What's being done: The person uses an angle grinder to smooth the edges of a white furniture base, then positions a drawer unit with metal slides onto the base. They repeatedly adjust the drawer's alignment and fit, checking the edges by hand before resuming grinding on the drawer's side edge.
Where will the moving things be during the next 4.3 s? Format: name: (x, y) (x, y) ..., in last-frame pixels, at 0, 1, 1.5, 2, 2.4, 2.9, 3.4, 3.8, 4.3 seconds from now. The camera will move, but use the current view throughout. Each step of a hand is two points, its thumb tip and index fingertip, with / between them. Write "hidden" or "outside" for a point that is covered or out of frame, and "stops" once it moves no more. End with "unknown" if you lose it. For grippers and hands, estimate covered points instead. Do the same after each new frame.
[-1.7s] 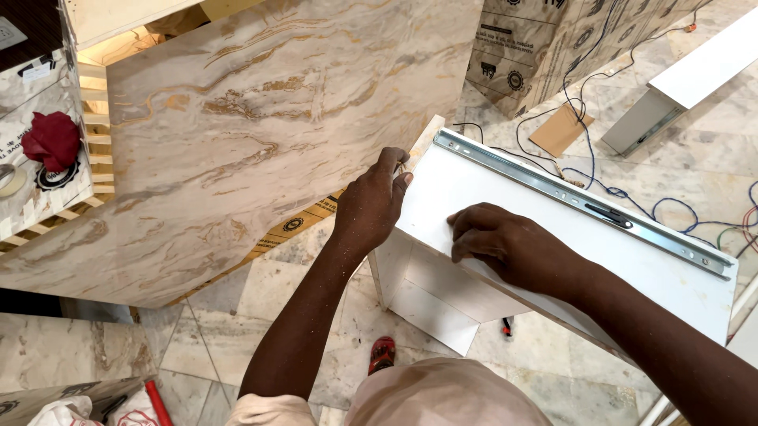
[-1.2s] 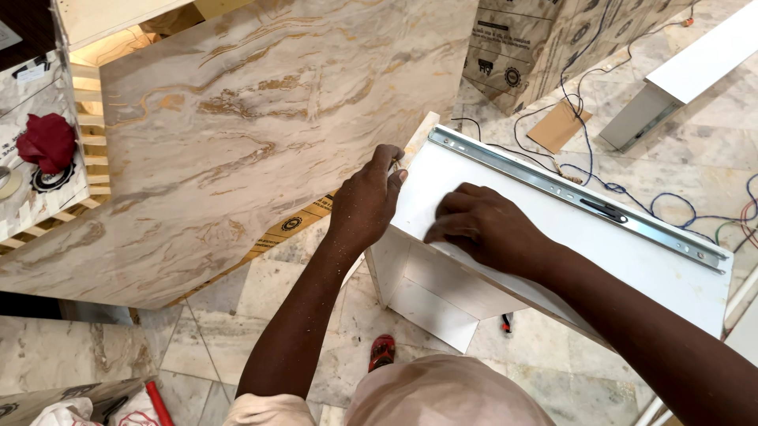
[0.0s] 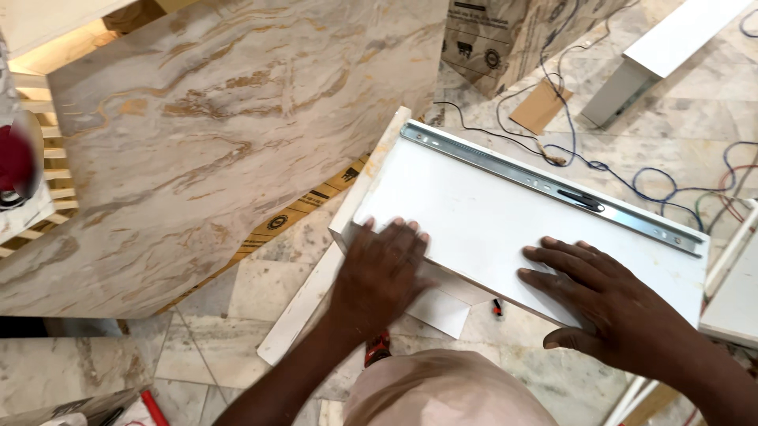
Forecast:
white drawer with metal slide: (515, 225) (517, 224) (512, 222) (511, 230) (501, 221) (522, 233) (544, 237) (536, 253) (536, 258)
left hand: (435, 282)/(423, 239) (357, 232)/(358, 217) (351, 230)/(356, 214) (361, 225)/(348, 213) (346, 214)/(326, 196) (392, 297)/(368, 275) (425, 315)/(428, 296) (507, 338)/(507, 304) (505, 332)/(504, 316)
right hand: (544, 341)/(523, 271) (525, 323)/(511, 264) (518, 318)/(501, 257) (575, 330)/(553, 269) (597, 308)/(565, 269) (663, 256)/(636, 225) (611, 305)/(626, 272) (603, 325)/(617, 295) (718, 313)/(745, 290)

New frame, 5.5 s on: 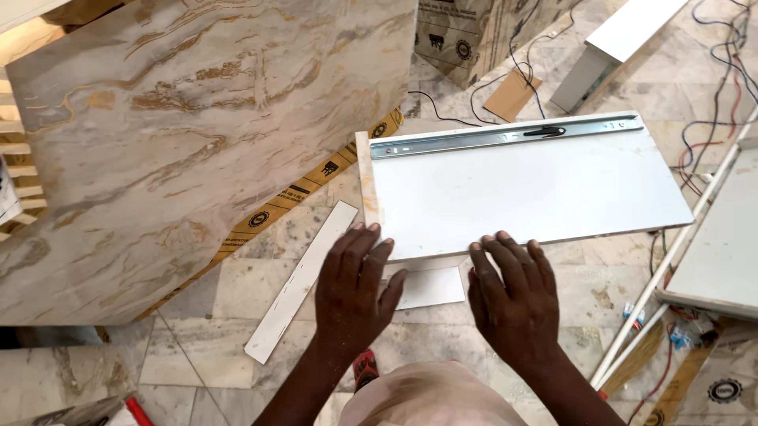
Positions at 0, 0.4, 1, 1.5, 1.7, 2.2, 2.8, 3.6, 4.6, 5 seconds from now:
white drawer with metal slide: (515, 193) (505, 193) (507, 191) (521, 196) (531, 199) (540, 199) (536, 198) stops
left hand: (402, 269)/(388, 241) (398, 279)/(384, 248) (402, 277)/(388, 245) (409, 264)/(391, 240) (410, 265)/(391, 241) (412, 264)/(393, 240) (411, 264)/(392, 239) (406, 262)/(385, 242) (394, 281)/(380, 260) (388, 277)/(375, 253)
right hand: (474, 273)/(478, 245) (414, 289)/(400, 259) (425, 267)/(427, 258) (435, 242)/(430, 246) (441, 242)/(431, 248) (438, 260)/(437, 252) (434, 234)/(438, 229) (423, 218)/(389, 206) (408, 200)/(395, 188) (407, 199)/(395, 188)

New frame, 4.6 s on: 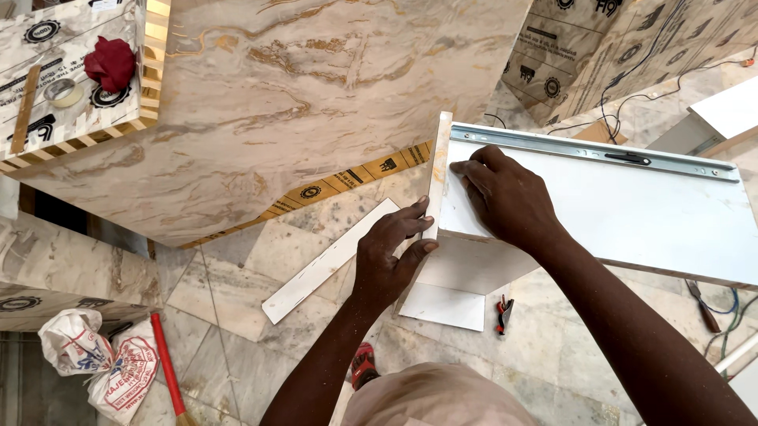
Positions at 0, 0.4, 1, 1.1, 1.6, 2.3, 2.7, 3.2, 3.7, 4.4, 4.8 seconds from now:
white drawer with metal slide: (583, 204) (583, 202) (583, 201) (582, 201) (589, 204) (587, 202) (586, 203) (585, 201) (583, 200) (577, 208) (541, 204)
left hand: (435, 242)/(428, 224) (431, 239)/(425, 216) (430, 241)/(419, 203) (434, 243)/(419, 204) (432, 244)/(414, 210) (416, 259)/(411, 246) (416, 255)/(410, 248) (417, 256)/(411, 247) (416, 254)/(409, 246) (407, 257)/(410, 242) (411, 248)/(413, 239)
right hand: (466, 182)/(458, 170) (466, 182)/(457, 170) (464, 185)/(454, 170) (465, 187)/(451, 171) (466, 198)/(446, 188) (462, 195)/(451, 184) stops

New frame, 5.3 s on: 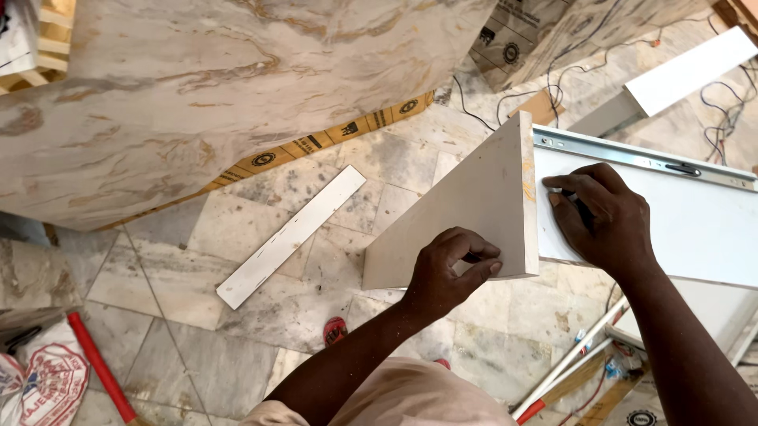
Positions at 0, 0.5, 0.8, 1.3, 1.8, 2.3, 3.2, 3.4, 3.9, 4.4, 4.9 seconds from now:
white drawer with metal slide: (634, 213) (637, 218) (642, 218) (664, 223) (668, 228) (642, 220) (608, 220) (629, 224) (639, 229) (612, 231) (604, 210)
left hand: (495, 265)/(490, 255) (492, 261)/(486, 247) (487, 254)/(486, 243) (477, 248)/(477, 234) (492, 178)/(485, 151) (470, 166)/(469, 158) (471, 166)/(472, 158) (519, 171)/(511, 149) (634, 308)/(627, 246) (712, 313)/(727, 250) (655, 98)/(613, 42)
right hand: (555, 198)/(552, 184) (551, 199)/(550, 186) (551, 194)/(549, 182) (555, 195)/(552, 182) (552, 200)/(548, 174) (546, 197)/(545, 171) (537, 201)/(537, 176) (540, 201)/(540, 176) (626, 230)/(638, 191) (701, 242)/(726, 212) (690, 215)/(704, 198)

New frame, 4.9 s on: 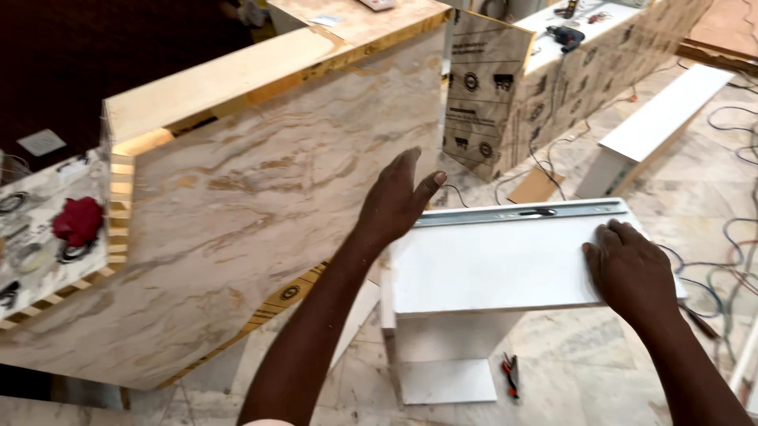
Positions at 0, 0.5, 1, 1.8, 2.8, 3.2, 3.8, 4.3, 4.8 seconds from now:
left hand: (452, 183)/(425, 153) (465, 250)/(452, 216) (456, 225)/(450, 210) (428, 190)/(434, 194) (405, 181)/(434, 188) (436, 194)/(437, 193) (434, 190)/(438, 192) (435, 190)/(438, 193) (428, 195)/(434, 193)
right hand: (586, 247)/(597, 228) (525, 248)/(535, 232) (514, 256)/(517, 238) (427, 343)/(403, 297) (428, 290)/(407, 280) (431, 298)/(414, 283) (427, 299)/(412, 283) (413, 329)/(401, 318) (436, 223)/(433, 185)

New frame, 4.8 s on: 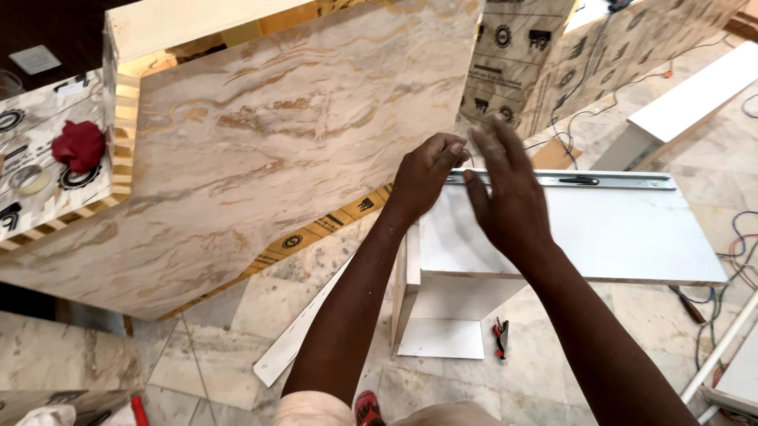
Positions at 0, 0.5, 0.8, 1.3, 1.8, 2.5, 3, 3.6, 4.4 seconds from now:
white drawer with metal slide: (554, 231) (545, 228) (540, 229) (538, 230) (540, 230) (547, 228) (552, 231) (550, 231) (505, 241)
left hand: (457, 144)/(462, 143) (452, 144)/(456, 148) (452, 143)/(456, 148) (459, 149)/(460, 153) (463, 150)/(461, 153) (464, 152)/(458, 155) (467, 156)/(462, 159) (478, 167)/(472, 171) (453, 185)/(449, 178)
right hand: (466, 175)/(470, 131) (432, 267)/(436, 214) (503, 289)/(522, 226) (450, 313)/(461, 263) (505, 289)/(505, 272) (490, 280)/(499, 272) (495, 285)/(503, 276) (493, 280)/(506, 272) (577, 245)/(563, 216)

